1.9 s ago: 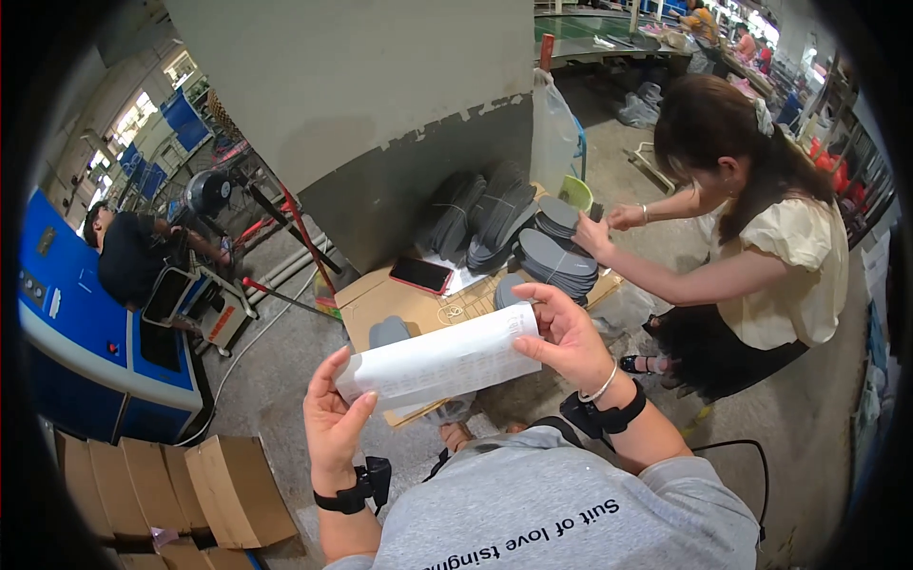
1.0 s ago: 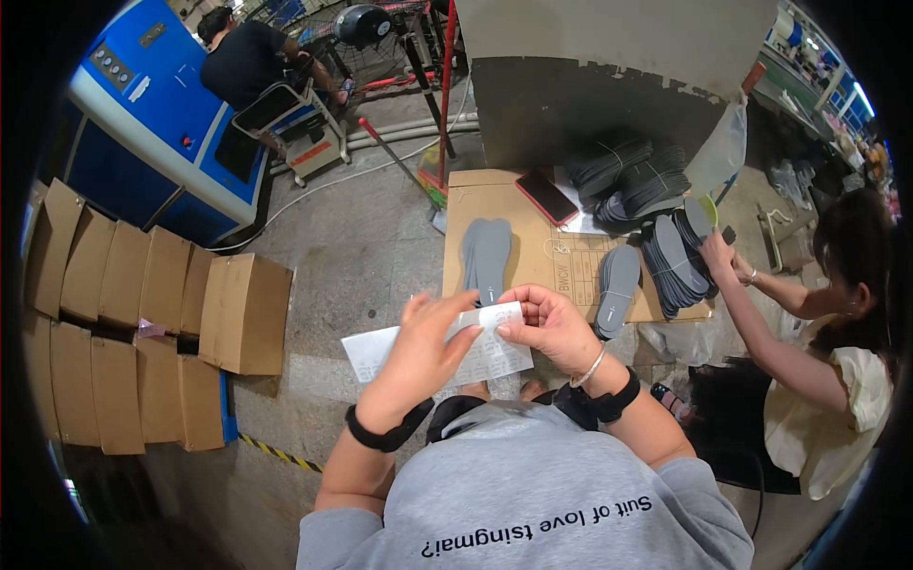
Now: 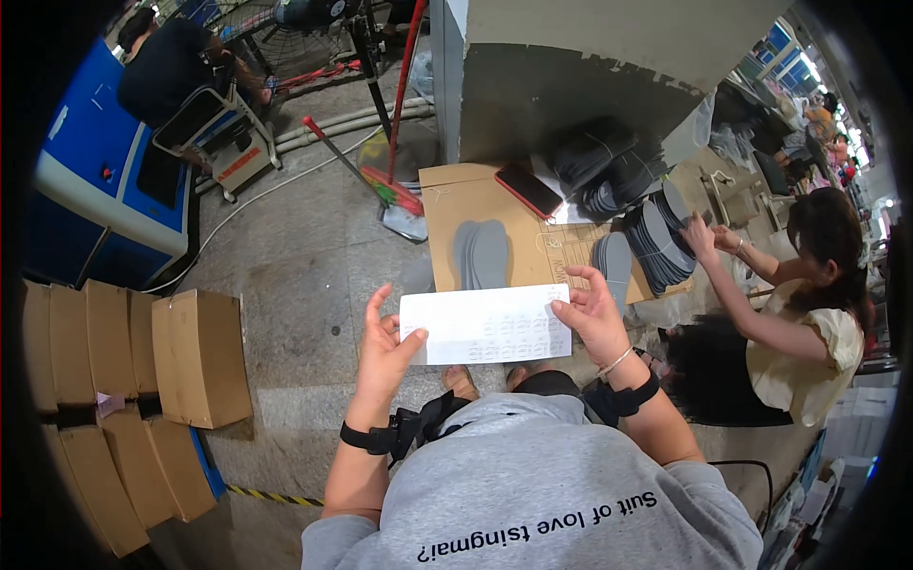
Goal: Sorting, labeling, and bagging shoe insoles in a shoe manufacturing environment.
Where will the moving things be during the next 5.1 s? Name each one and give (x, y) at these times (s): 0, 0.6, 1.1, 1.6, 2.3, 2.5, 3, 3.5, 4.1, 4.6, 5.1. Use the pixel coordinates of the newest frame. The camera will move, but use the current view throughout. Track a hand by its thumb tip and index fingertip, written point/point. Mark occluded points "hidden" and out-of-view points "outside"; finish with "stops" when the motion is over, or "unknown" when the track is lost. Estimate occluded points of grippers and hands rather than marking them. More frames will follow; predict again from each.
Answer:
white label sheet: (485, 325) (495, 310) (501, 294) (499, 304) (500, 367) (505, 369) (507, 370) (507, 371) (508, 370) (524, 339) (436, 349)
left hand: (425, 332)/(400, 293) (433, 329)/(426, 300) (431, 318)/(425, 301) (428, 317)/(420, 314) (482, 335)/(482, 333) (488, 341)/(491, 336) (485, 343)/(495, 335) (495, 353)/(505, 336) (499, 356)/(505, 334) (494, 362)/(513, 342) (479, 370)/(487, 361)
right hand: (554, 306)/(560, 279) (557, 310)/(554, 280) (569, 285)/(566, 260) (571, 284)/(574, 277) (500, 328)/(498, 314) (493, 332)/(489, 324) (500, 339)/(492, 328) (502, 341)/(496, 327) (503, 340)/(500, 330) (500, 288)/(500, 290) (490, 311)/(491, 307)

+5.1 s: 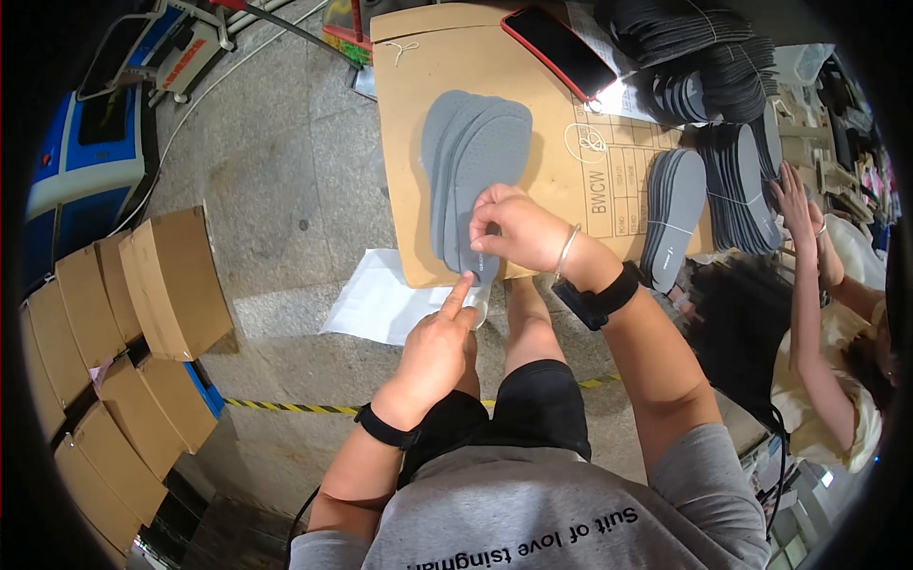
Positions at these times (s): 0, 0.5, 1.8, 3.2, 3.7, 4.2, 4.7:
white label sheet: (394, 302) (397, 306) (452, 306) (469, 342) (472, 352) (477, 342) (458, 336)
gray insole: (488, 171) (488, 171) (494, 174) (580, 181) stops
left hand: (455, 337)/(469, 321) (438, 336)/(463, 317) (446, 341)/(461, 324) (447, 285)/(472, 293) (451, 286)/(470, 303) (455, 297)/(465, 304) (455, 294)/(468, 304)
right hand: (479, 248)/(482, 241) (470, 258)/(472, 251) (478, 207)/(499, 168) (473, 304)/(471, 286) (481, 308)/(476, 296) (479, 306)/(481, 293) (473, 306)/(473, 290)

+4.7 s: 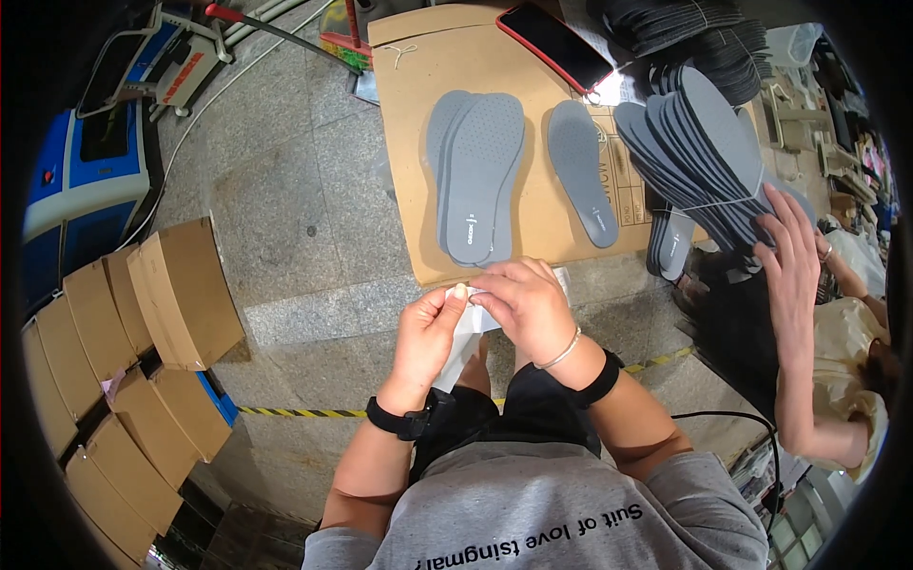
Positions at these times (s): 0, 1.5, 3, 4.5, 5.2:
white label sheet: (468, 331) (477, 298) (482, 348) (499, 297) (485, 327)
left hand: (463, 289)/(477, 300) (478, 300)/(476, 299) (455, 299)/(471, 289) (488, 307)/(490, 299) (486, 301)/(490, 293)
right hand: (482, 301)/(481, 285) (465, 227)/(467, 220) (484, 303)/(481, 285) (483, 230)/(484, 221) (471, 214)/(491, 170)

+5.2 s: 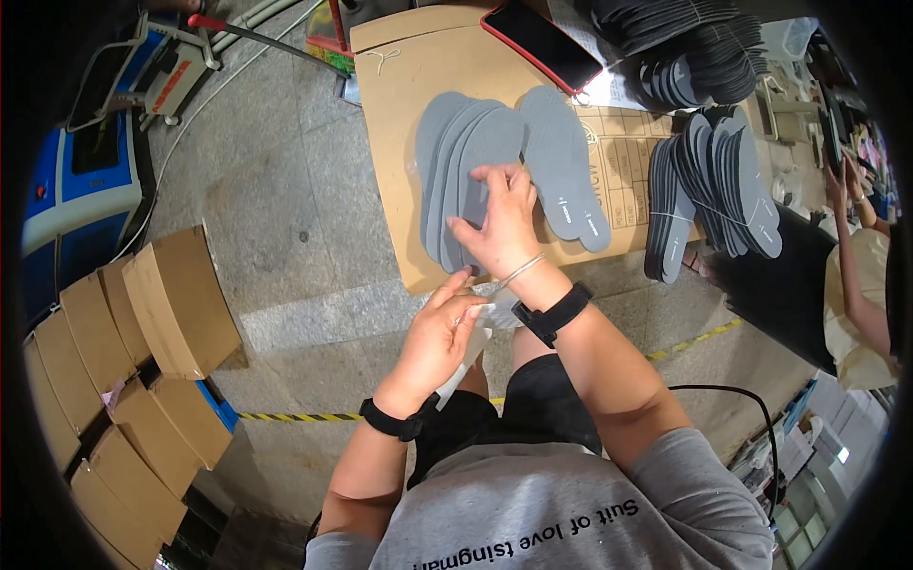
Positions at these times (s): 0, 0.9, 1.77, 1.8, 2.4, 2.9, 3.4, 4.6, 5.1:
white label sheet: (478, 335) (477, 356) (487, 306) (487, 305) (482, 305) (484, 306) (463, 334) (475, 338) (495, 305)
gray insole: (486, 168) (561, 156) (561, 156) (561, 156) (561, 156) (561, 156) hidden hidden hidden
gray insole: hidden (459, 175) (459, 175) (459, 175) (459, 175) (470, 168) (563, 150) stops
left hand: (479, 309)/(483, 300) (439, 291)/(456, 290) (457, 306)/(463, 298) (457, 306)/(463, 298) (459, 307)/(464, 297) (467, 311)/(472, 304) (425, 298)/(435, 294) (438, 293)/(443, 287) (454, 304)/(459, 293)
right hand: (461, 220)/(481, 174) (477, 294)/(475, 277) (470, 226)/(473, 219) (466, 227)/(468, 220) (455, 232)/(455, 225) (449, 226)/(465, 181) (500, 258)/(506, 218) (467, 246)/(469, 237) (450, 231)/(450, 222)

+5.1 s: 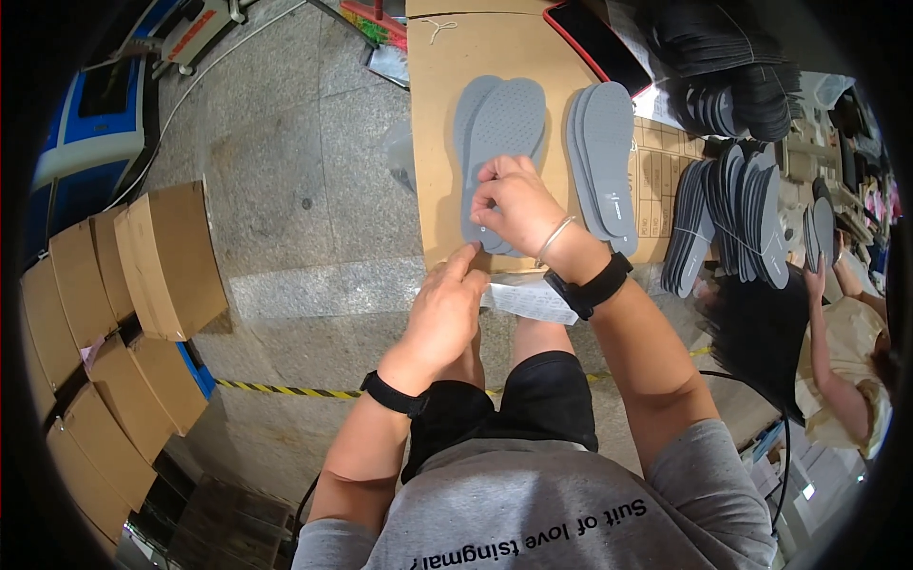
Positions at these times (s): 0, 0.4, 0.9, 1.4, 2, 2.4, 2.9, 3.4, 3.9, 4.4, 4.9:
white label sheet: (516, 298) (520, 313) (501, 305) (490, 318) (488, 322) (484, 327) (482, 347) (510, 298) (521, 293) (522, 297) (503, 296)
gray insole: (501, 150) (501, 150) (515, 146) (606, 157) (606, 157) (606, 157) (606, 157) (606, 157) (606, 157) (606, 157) hidden
gray insole: hidden hidden hidden (513, 158) (513, 158) (513, 158) (513, 158) (513, 158) (513, 158) (513, 158) (591, 143)
left hand: (475, 293)/(481, 282) (479, 294)/(483, 285) (468, 305)/(483, 288) (474, 292)/(483, 282) (490, 289)/(488, 286) (486, 291)/(487, 289) (486, 305)/(491, 301) (477, 299)/(488, 289) (493, 297)/(497, 287) (492, 299)/(498, 290) (468, 303)/(481, 291)
right hand: (480, 216)/(481, 208) (480, 213)/(479, 180) (495, 200)/(514, 162) (513, 299)/(509, 283) (520, 302)/(510, 286) (515, 301)/(507, 283) (520, 306)/(505, 289) (515, 228)/(517, 219) (490, 226)/(492, 219) (487, 216)/(480, 187) (544, 211)/(561, 168)

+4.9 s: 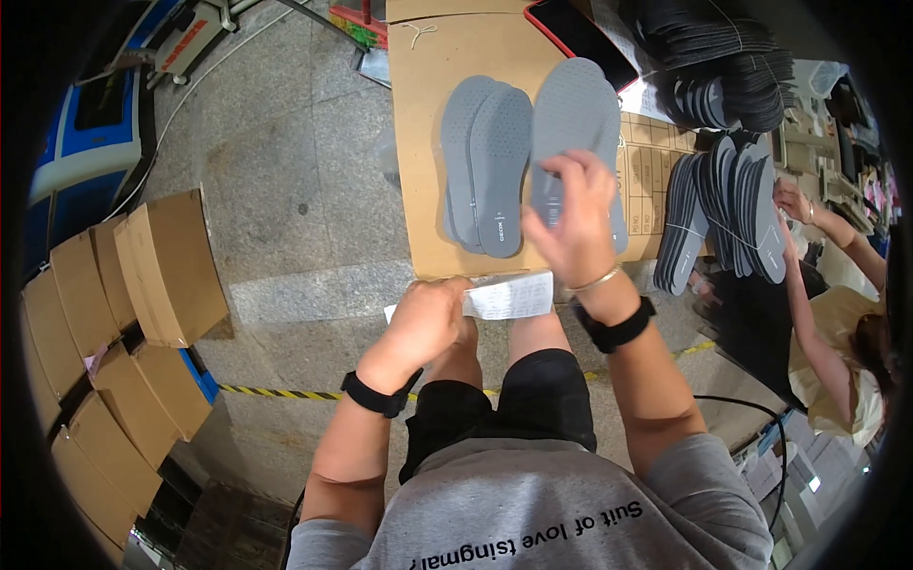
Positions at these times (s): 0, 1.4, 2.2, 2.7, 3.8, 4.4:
white label sheet: (492, 298) (474, 354) (477, 328) (418, 305) (425, 307) (477, 349)
gray insole: (571, 142) (586, 156) (586, 156) (586, 156) (586, 156) hidden
gray insole: (499, 170) (499, 170) (499, 170) (499, 170) (501, 165) (587, 147)
left hand: (457, 305)/(470, 293) (480, 289)/(487, 290) (462, 282)/(470, 276) (483, 311)/(487, 300) (493, 310)/(505, 299) (463, 292)/(467, 288)
right hand: (529, 212)/(543, 169) (515, 302)/(500, 274) (513, 260)/(515, 251) (491, 235)/(491, 226) (484, 222)/(508, 178) (503, 298)/(501, 280)

